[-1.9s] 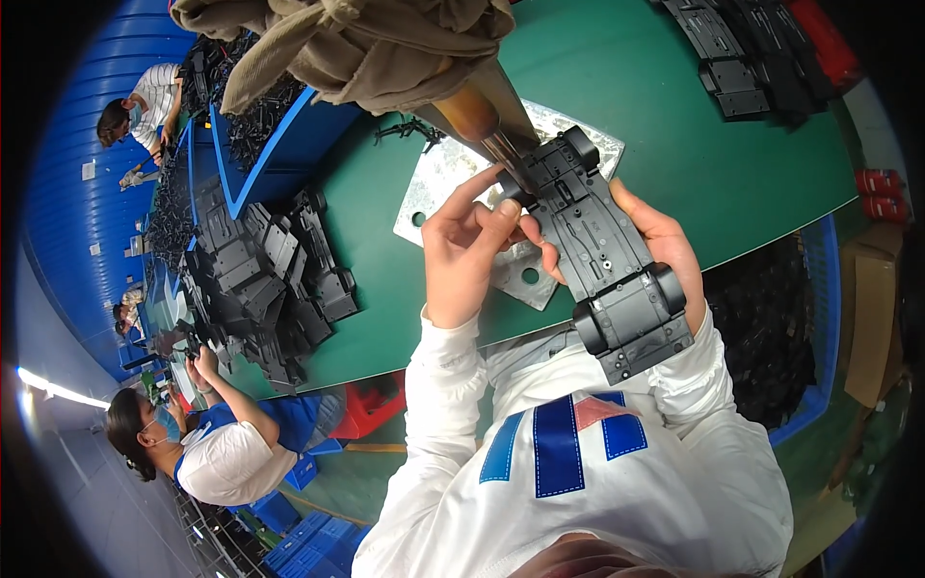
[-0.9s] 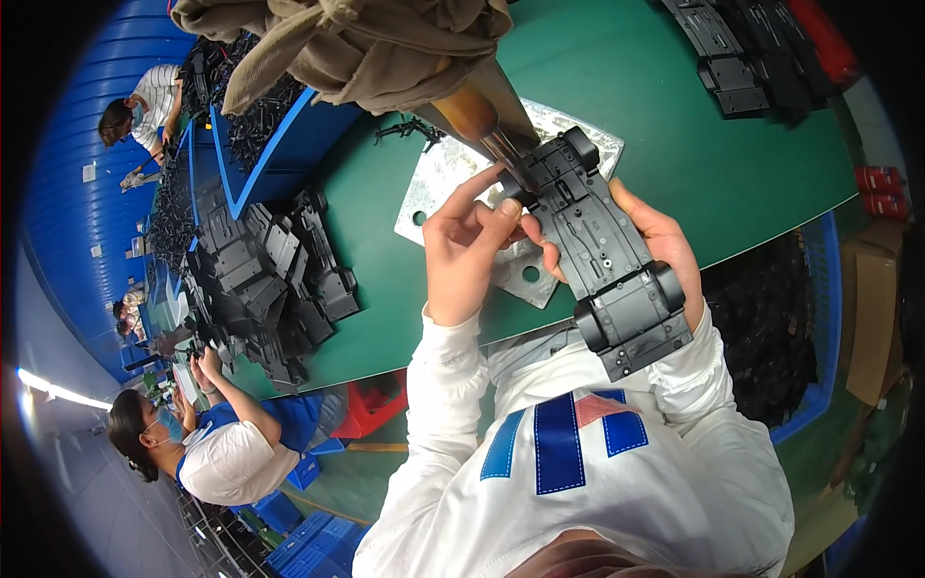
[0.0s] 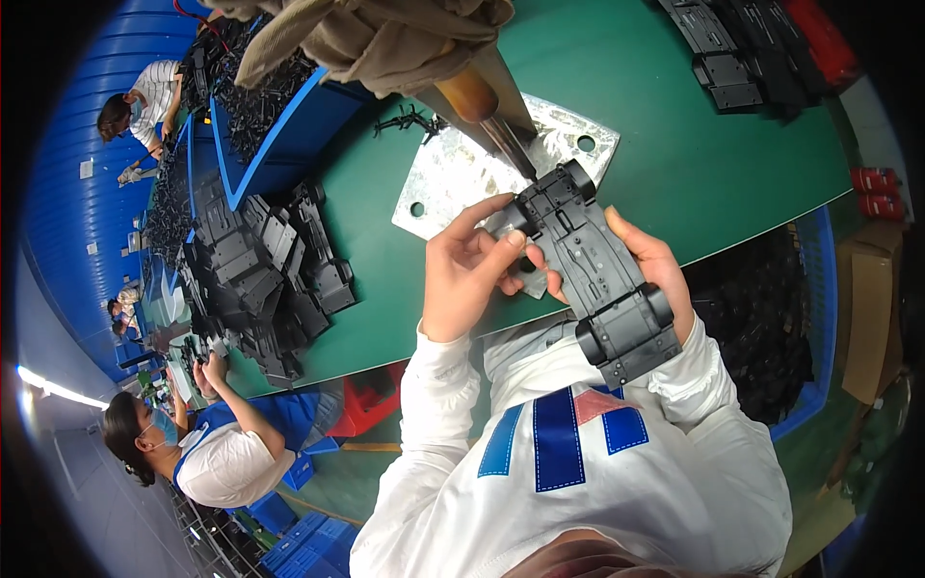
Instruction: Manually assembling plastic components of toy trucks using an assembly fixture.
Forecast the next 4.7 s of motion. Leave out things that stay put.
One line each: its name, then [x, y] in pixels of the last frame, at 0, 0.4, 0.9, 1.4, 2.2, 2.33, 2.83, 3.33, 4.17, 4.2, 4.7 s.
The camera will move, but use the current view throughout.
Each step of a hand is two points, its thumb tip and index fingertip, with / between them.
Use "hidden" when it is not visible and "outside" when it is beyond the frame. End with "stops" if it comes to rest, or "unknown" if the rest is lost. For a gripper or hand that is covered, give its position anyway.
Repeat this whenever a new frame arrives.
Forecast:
black plastic toy truck chassis: [590, 272] [539, 290] [513, 314] [507, 313] [524, 313] [527, 312] [536, 319] [545, 310] [612, 271] stops
left hand: [519, 236]/[507, 202] [522, 308]/[501, 231] [508, 341]/[478, 241] [501, 344]/[474, 244] [490, 337]/[461, 238] [496, 339]/[462, 236] [522, 359]/[466, 238] [540, 346]/[475, 232] [528, 224]/[518, 199] [526, 222]/[518, 199] [520, 215]/[516, 192]
right hand: [616, 208]/[552, 221] [577, 317]/[554, 277] [548, 344]/[526, 304] [542, 344]/[520, 304] [537, 349]/[545, 253] [540, 347]/[540, 258] [534, 357]/[535, 250] [549, 343]/[546, 242] [620, 177]/[551, 197] [620, 177]/[551, 196] [625, 171]/[552, 186]

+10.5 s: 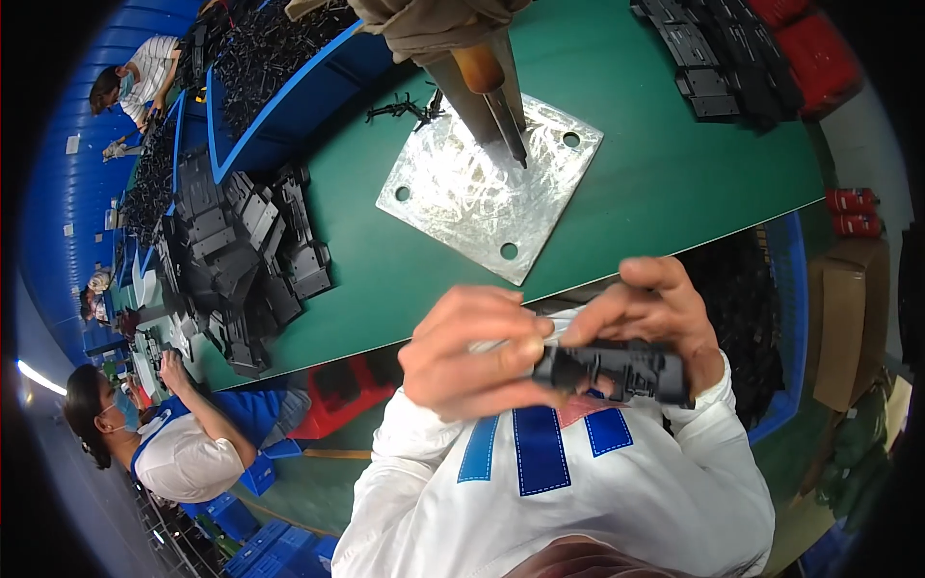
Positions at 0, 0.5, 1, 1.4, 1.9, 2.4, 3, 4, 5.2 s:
black plastic toy truck chassis: [614, 371] [633, 473] [604, 413] [571, 381] [572, 377] [572, 374] [567, 354] [563, 336] hidden
left hand: [560, 400]/[539, 345] [553, 469]/[553, 479] [540, 398]/[527, 380] [528, 364]/[506, 331] [525, 358]/[503, 325] [525, 355]/[505, 323] [526, 333]/[497, 300] [524, 325]/[498, 266] [189, 341]/[179, 325]
right hand: [712, 391]/[608, 242] [724, 498]/[594, 450] [650, 473]/[618, 307] [610, 462]/[595, 276] [598, 448]/[583, 273] [593, 436]/[580, 271] [590, 435]/[570, 234] [585, 403]/[562, 223] [716, 170]/[726, 142]

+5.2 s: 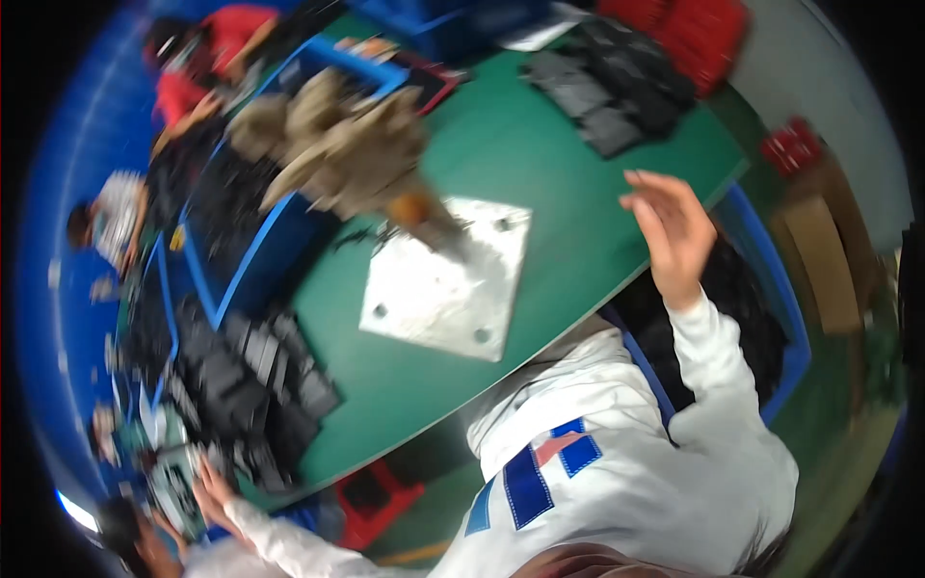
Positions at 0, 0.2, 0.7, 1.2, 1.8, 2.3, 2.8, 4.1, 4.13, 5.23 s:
black plastic toy truck chassis: [645, 98] [645, 98] [646, 58] [635, 231] [604, 304] [573, 333] [551, 351] [486, 371] [486, 371] [494, 380]
small black plastic axle piece: [396, 229] [396, 229] [396, 229] [396, 229] [375, 275] [413, 333] [411, 319] [452, 369] [452, 369] [464, 366]
left hand: [225, 449]/[213, 434] [219, 427]/[212, 416] [204, 446]/[196, 444] [414, 240]/[395, 208] [378, 288]/[372, 280] [399, 329]/[396, 324] [409, 332]/[402, 320] [462, 383]/[460, 374] [462, 384]/[460, 374] [471, 385]/[473, 374]
right hand: [645, 207]/[646, 178] [686, 127]/[701, 101] [640, 69]/[660, 44] [671, 201]/[619, 171] [626, 275]/[602, 262] [596, 311]/[578, 297] [571, 338]/[545, 305] [502, 387]/[478, 313] [502, 388]/[478, 313] [483, 372]/[480, 344]

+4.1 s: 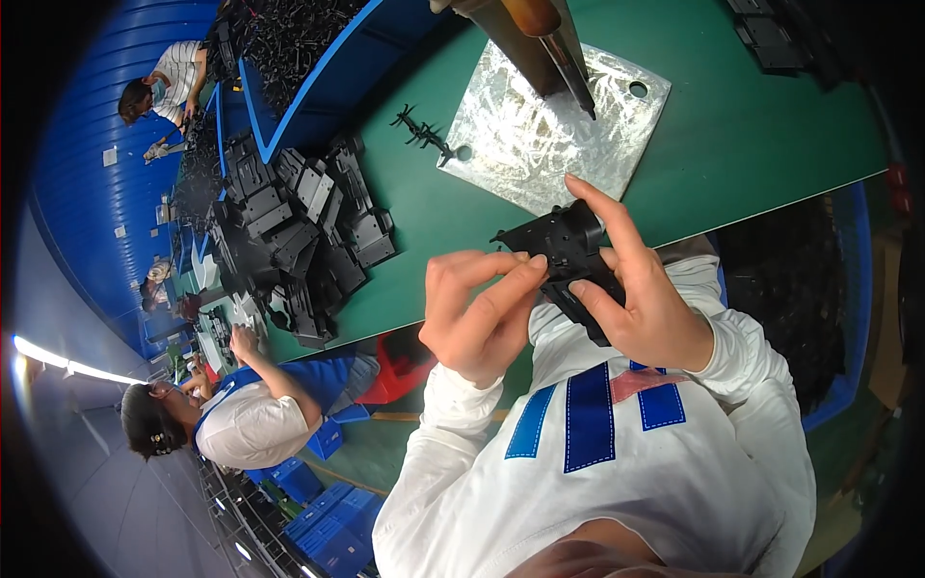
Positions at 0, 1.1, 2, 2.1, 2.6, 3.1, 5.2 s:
black plastic toy truck chassis: [572, 260] [580, 275] [583, 279] [584, 279] [594, 278] [585, 275] [661, 226]
small black plastic axle piece: [532, 249] [548, 249] [561, 256] [562, 256] [572, 255] [565, 271] hidden
left hand: [533, 270]/[537, 258] [543, 274]/[554, 261] [555, 279]/[525, 257] [554, 280]/[531, 259] [565, 282]/[542, 256] [542, 290]/[508, 253] [582, 193]/[563, 152]
right hand: [582, 286]/[572, 183] [569, 261]/[570, 223] [594, 246]/[592, 220] [595, 244]/[593, 219] [604, 243]/[613, 224] [582, 290]/[567, 225] [650, 145]/[589, 160]

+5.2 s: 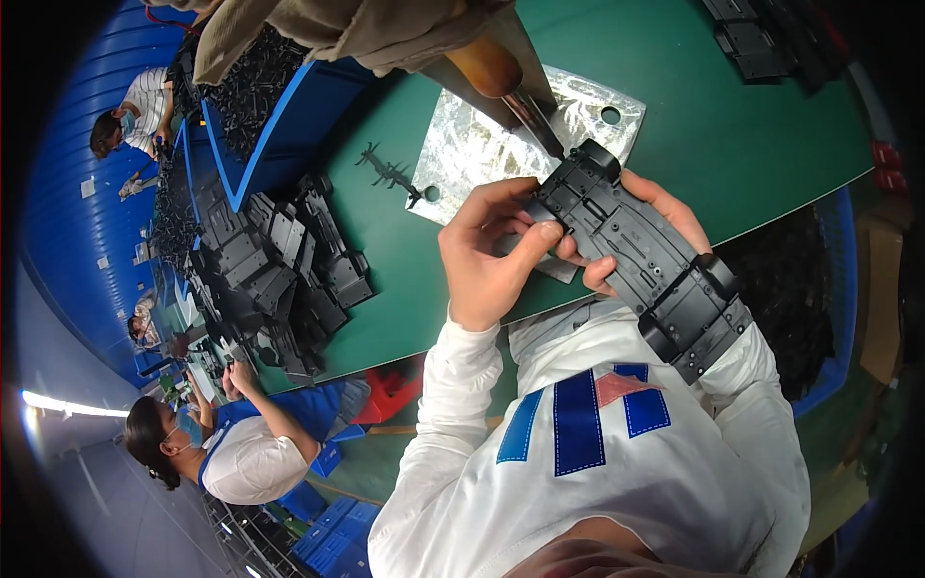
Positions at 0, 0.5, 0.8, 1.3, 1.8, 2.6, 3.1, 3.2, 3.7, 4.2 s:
left hand: [554, 229]/[532, 185] [546, 232]/[517, 190] stops

